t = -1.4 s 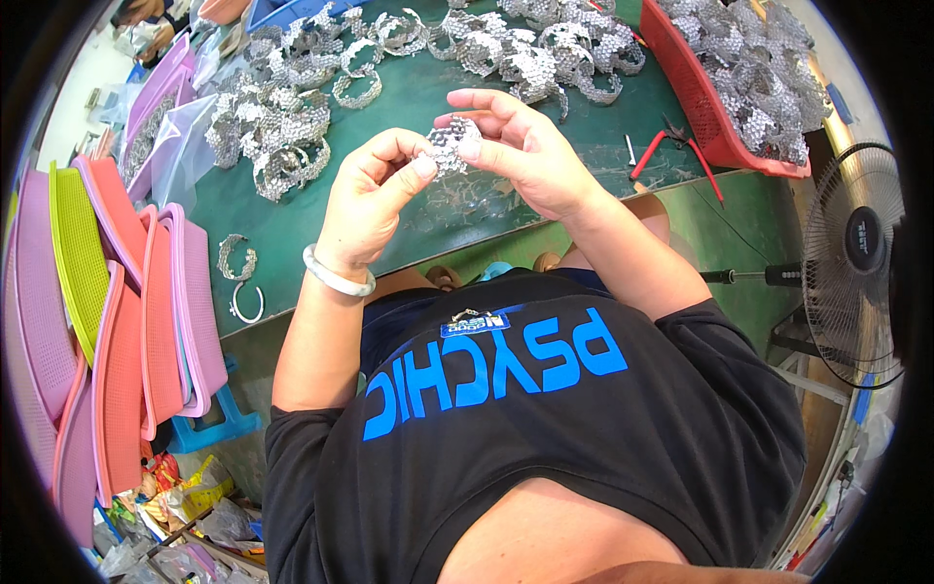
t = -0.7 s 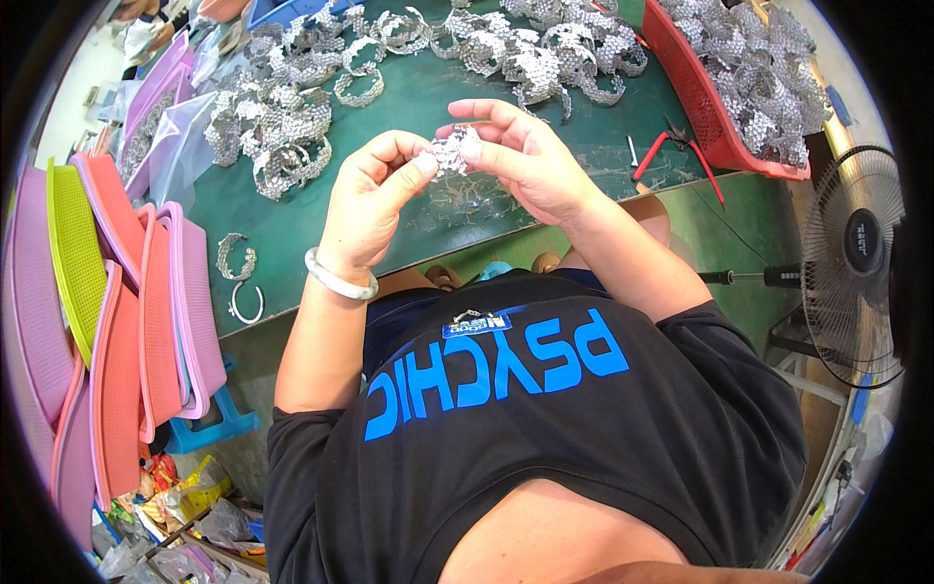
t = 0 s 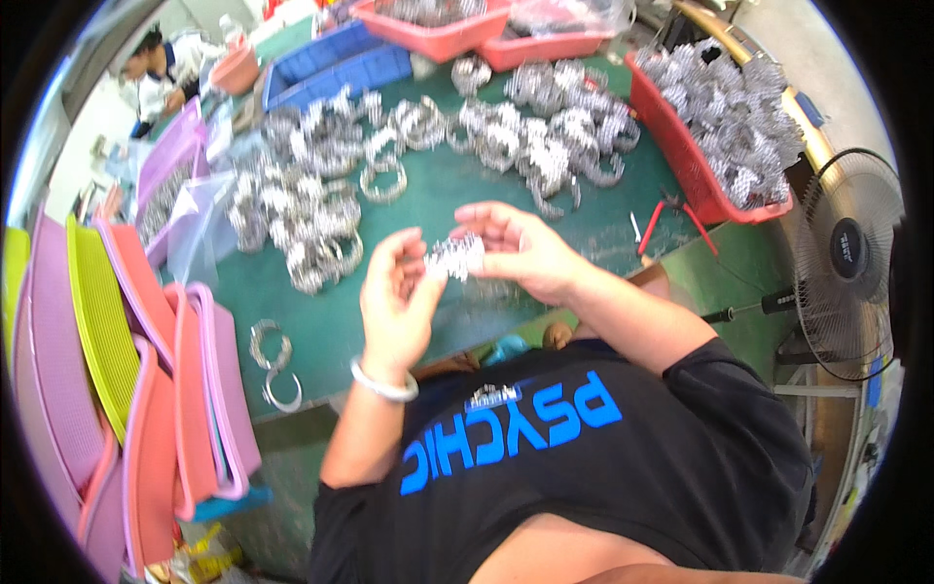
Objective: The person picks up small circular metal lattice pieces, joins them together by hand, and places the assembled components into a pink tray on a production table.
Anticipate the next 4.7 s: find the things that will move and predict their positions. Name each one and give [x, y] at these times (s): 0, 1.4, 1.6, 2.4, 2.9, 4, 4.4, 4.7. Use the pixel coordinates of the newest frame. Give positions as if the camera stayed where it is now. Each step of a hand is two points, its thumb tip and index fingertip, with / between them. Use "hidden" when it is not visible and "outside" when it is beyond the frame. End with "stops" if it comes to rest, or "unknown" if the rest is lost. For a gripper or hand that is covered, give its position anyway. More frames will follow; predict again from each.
silver lattice cuff: [382, 180] [382, 180] [382, 180] [410, 243] [425, 251] [457, 223] stops
left hand: [439, 274]/[417, 237] [436, 327]/[423, 302] [435, 324]/[421, 301] [411, 296]/[403, 269] [434, 271]/[433, 256] [429, 233]/[416, 225] [421, 225]/[419, 220] [413, 227]/[420, 219]
right hand: [473, 265]/[456, 216] [441, 68]/[435, 53] [395, 160]/[385, 149] [448, 256]/[419, 232] [456, 277]/[423, 206] [474, 248]/[465, 186] [483, 243]/[476, 186] [485, 244]/[482, 184]

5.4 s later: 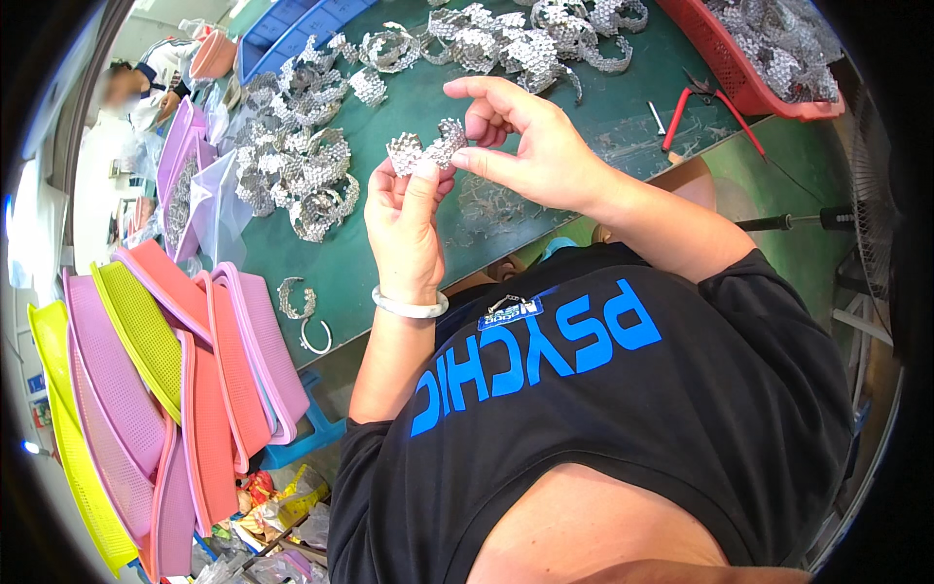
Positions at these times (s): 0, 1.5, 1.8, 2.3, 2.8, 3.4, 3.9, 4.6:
silver lattice cuff: [426, 149] [389, 167] [390, 172] [454, 182] [458, 146] [458, 121] [459, 122] outside
left hand: [420, 163]/[412, 149] [354, 180]/[421, 138] [355, 184]/[422, 148] [398, 148]/[462, 172] [389, 157]/[449, 187] [451, 177]/[458, 163] [446, 174]/[453, 163] [449, 207]/[446, 197]
right hand: [462, 159]/[450, 97] [467, 204]/[439, 175] [467, 217]/[440, 200] [444, 178]/[412, 132] [472, 111]/[449, 109] [474, 123]/[470, 75] [470, 136]/[467, 80] outside

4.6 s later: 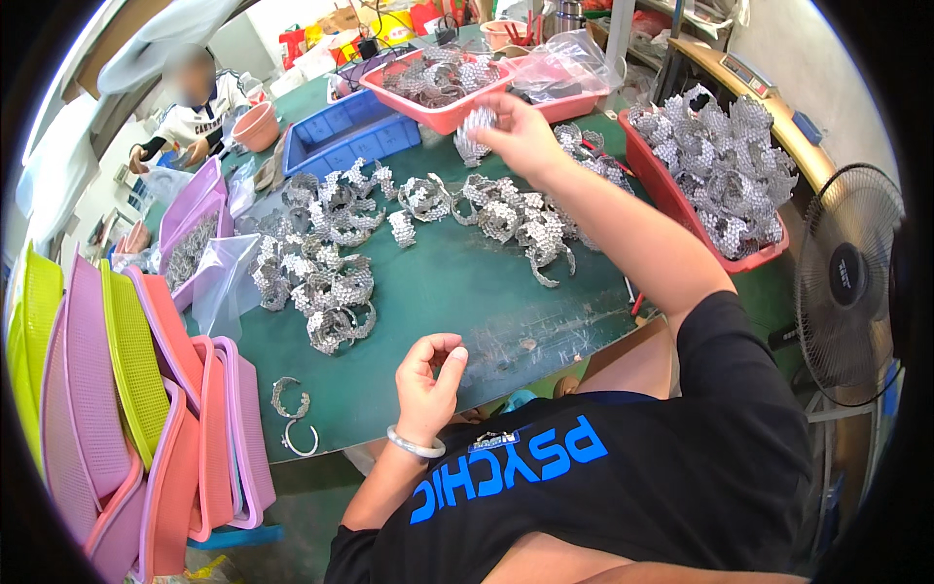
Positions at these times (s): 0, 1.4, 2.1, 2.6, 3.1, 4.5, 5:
silver lattice cuff: [401, 228] [406, 236] [438, 310] [443, 312] [443, 314] [445, 307] [440, 305]
left hand: [460, 350]/[458, 341] [431, 362]/[425, 341] [452, 337]/[411, 286] stops
right hand: [471, 134]/[474, 103] [421, 236]/[413, 220] [465, 291]/[454, 303] [472, 287]/[455, 302] [474, 305]/[447, 297] [465, 312]/[451, 275] [465, 319]/[444, 279]

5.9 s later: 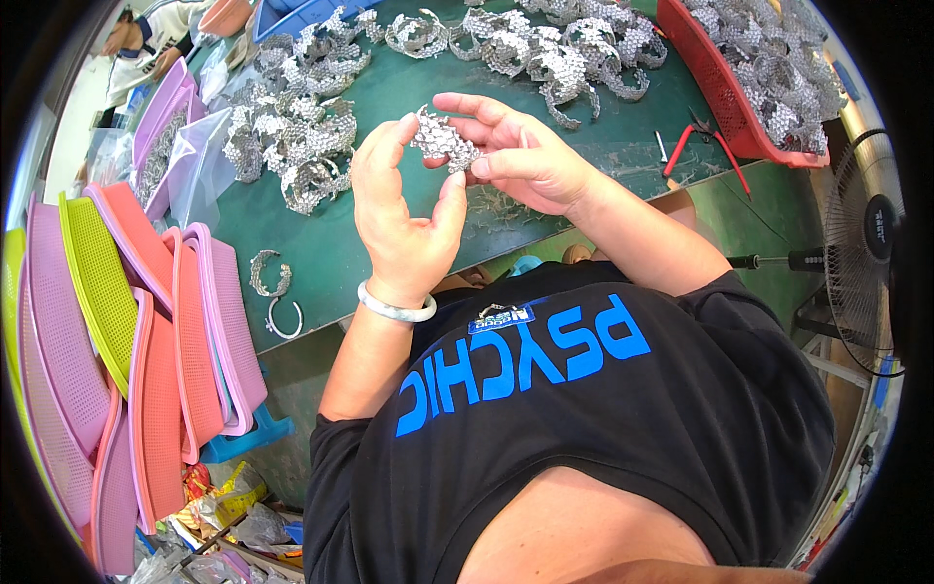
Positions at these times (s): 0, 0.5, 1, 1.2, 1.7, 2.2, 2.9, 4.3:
silver lattice cuff: [442, 140] [438, 143] [433, 144] [433, 142] [432, 141] [433, 142] outside hidden
left hand: [448, 176]/[406, 119] [446, 175]/[392, 120] [421, 164]/[386, 122] [406, 159]/[389, 124] [418, 158]/[400, 131] [439, 167]/[403, 129] [429, 194]/[410, 161] [423, 222]/[416, 192]
right hand: [476, 164]/[435, 105] [476, 163]/[434, 108] [470, 159]/[443, 108] [467, 158]/[448, 105] [460, 158]/[452, 99] [461, 167]/[456, 93] outside [416, 38]/[411, 37]

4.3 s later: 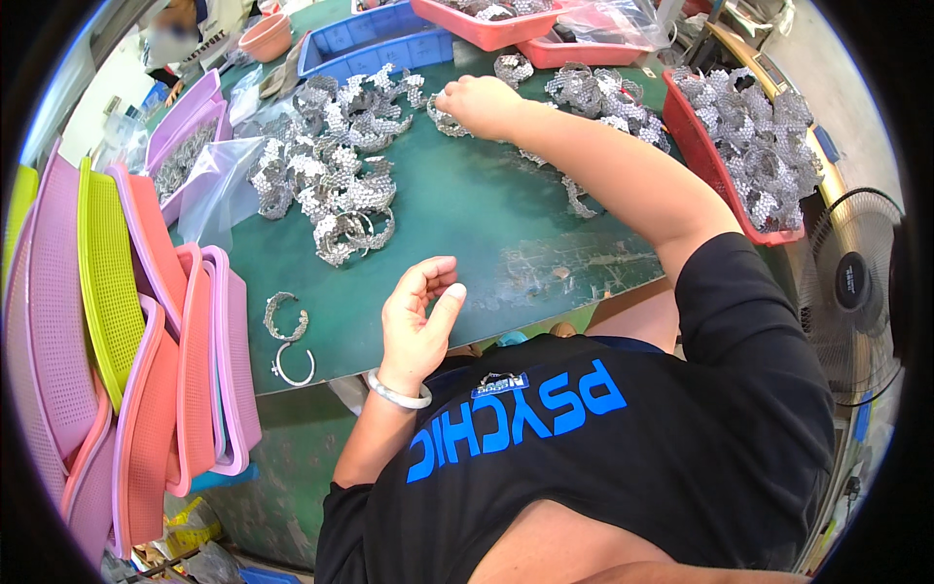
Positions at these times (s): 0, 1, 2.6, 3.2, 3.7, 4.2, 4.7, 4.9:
silver lattice cuff: [450, 115] [495, 230] [516, 234] [510, 237] stops
left hand: [456, 290]/[451, 261] [455, 241]/[474, 229] [512, 268]/[513, 251] [496, 257]/[501, 244] [475, 245]/[491, 236] [458, 240]/[474, 232] [485, 245]/[465, 220] [488, 245]/[465, 219]
right hand: [457, 112]/[451, 110] [487, 202]/[470, 186] [525, 261]/[515, 182] [523, 259]/[514, 188] [522, 251]/[512, 192] [523, 244]/[522, 186] stops

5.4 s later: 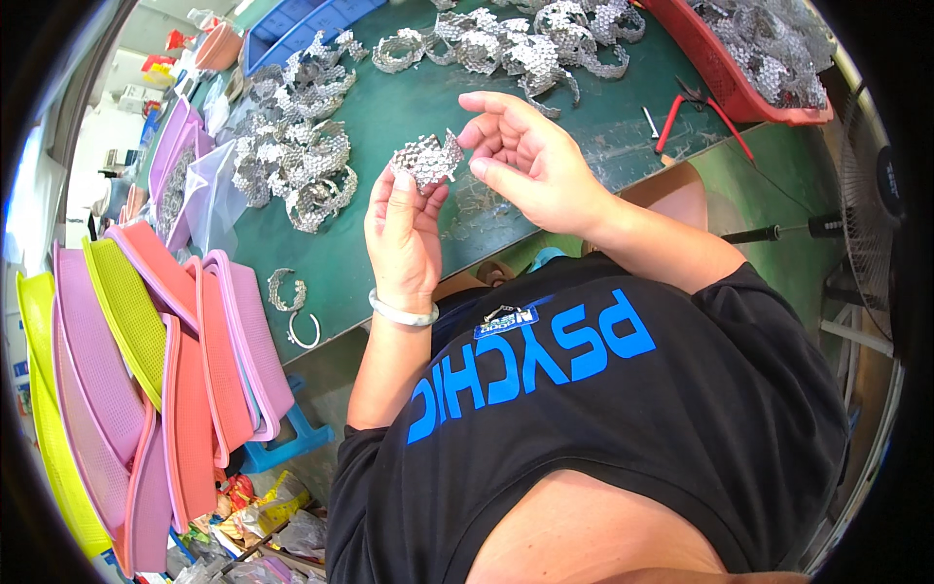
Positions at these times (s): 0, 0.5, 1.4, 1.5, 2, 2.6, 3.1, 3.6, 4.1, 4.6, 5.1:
silver lattice cuff: [426, 161] [408, 170] [426, 181] [439, 191] [447, 161] [438, 155] [440, 149] [448, 138] [442, 137] [426, 140] [413, 148]
left hand: [400, 177]/[406, 157] [371, 176]/[410, 146] [386, 164]/[440, 154] [393, 156]/[443, 161] [392, 160]/[426, 153] [448, 174]/[402, 154] [430, 175]/[400, 156] [424, 174]/[415, 165] [424, 173]/[411, 162] [426, 171]/[400, 157] [423, 170]/[399, 154]
right hand: [476, 166]/[461, 104] [471, 201]/[446, 188] [457, 168]/[421, 120] [446, 169]/[413, 115] [457, 145]/[438, 118] [460, 147]/[444, 110] [460, 158]/[448, 102] [459, 166]/[463, 91] [462, 175]/[466, 95] [462, 184]/[456, 108] [461, 194]/[449, 119]

